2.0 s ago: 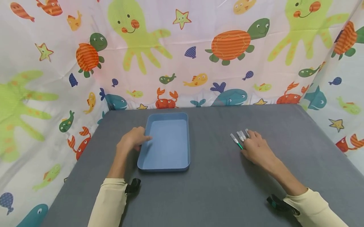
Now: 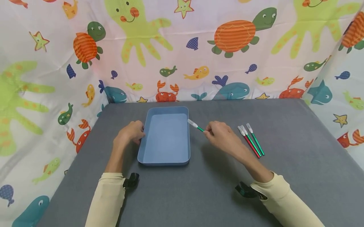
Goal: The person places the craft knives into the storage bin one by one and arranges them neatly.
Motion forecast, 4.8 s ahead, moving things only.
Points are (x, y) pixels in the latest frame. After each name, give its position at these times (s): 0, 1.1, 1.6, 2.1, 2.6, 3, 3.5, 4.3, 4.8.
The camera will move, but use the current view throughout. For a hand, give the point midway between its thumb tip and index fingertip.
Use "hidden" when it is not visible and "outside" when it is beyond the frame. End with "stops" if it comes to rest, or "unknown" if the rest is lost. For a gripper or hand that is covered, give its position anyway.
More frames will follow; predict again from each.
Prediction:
green craft knife with clear cap: (202, 131) (172, 137) (155, 145) (149, 148) stops
right hand: (207, 134) (175, 141) (157, 146) (153, 149) (149, 151) (151, 150) (165, 141) (207, 136) (233, 133)

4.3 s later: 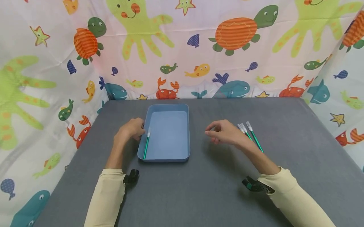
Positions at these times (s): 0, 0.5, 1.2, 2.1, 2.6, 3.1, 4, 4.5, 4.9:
red craft knife with clear cap: (246, 137) (246, 137) (246, 137) (247, 138) (246, 135) (247, 134) (237, 132) (221, 130) (208, 128)
right hand: (207, 133) (233, 131) (248, 138) (249, 141) (247, 137) (248, 136) (236, 133) (221, 129) (209, 128)

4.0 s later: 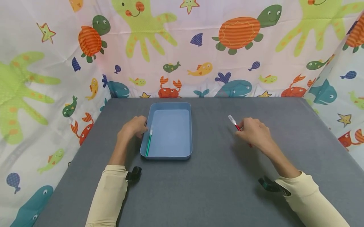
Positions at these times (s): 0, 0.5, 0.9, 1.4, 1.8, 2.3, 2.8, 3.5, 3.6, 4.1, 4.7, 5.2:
red craft knife with clear cap: (240, 131) (224, 128) (211, 127) (196, 128) (182, 130) (164, 138) (159, 139) (152, 141) stops
right hand: (238, 132) (224, 128) (212, 126) (196, 128) (183, 131) (165, 139) (162, 140) (155, 143) (155, 143) (153, 145) (157, 146) (161, 138)

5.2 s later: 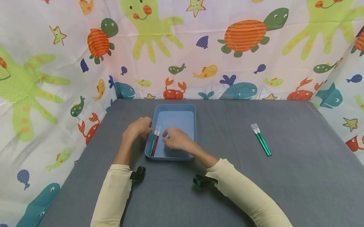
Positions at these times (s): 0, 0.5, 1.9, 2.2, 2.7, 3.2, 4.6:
green craft knife with clear cap: (260, 140) (260, 140) (260, 140) (260, 140) (260, 140) (258, 140) (204, 129)
right hand: (165, 139) (174, 138) (252, 129) (257, 132) (258, 138) (258, 142) (204, 129)

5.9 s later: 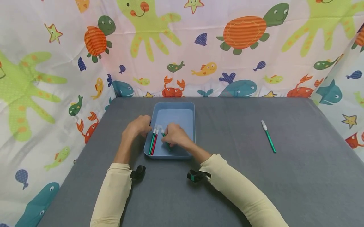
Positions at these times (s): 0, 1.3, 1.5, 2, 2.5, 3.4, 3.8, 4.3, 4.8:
green craft knife with clear cap: (166, 138) (157, 140) stops
right hand: (167, 139) (164, 139) (168, 137) (188, 128) (212, 131) (262, 130) (268, 132) (267, 135) (267, 136)

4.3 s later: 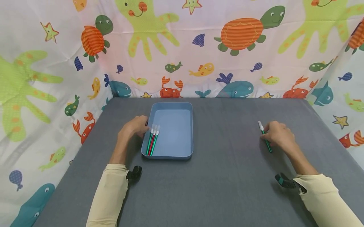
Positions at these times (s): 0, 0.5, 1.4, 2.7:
green craft knife with clear cap: (265, 137) (264, 137) (223, 130) (158, 141)
right hand: (264, 135) (263, 137) (223, 128) (163, 138)

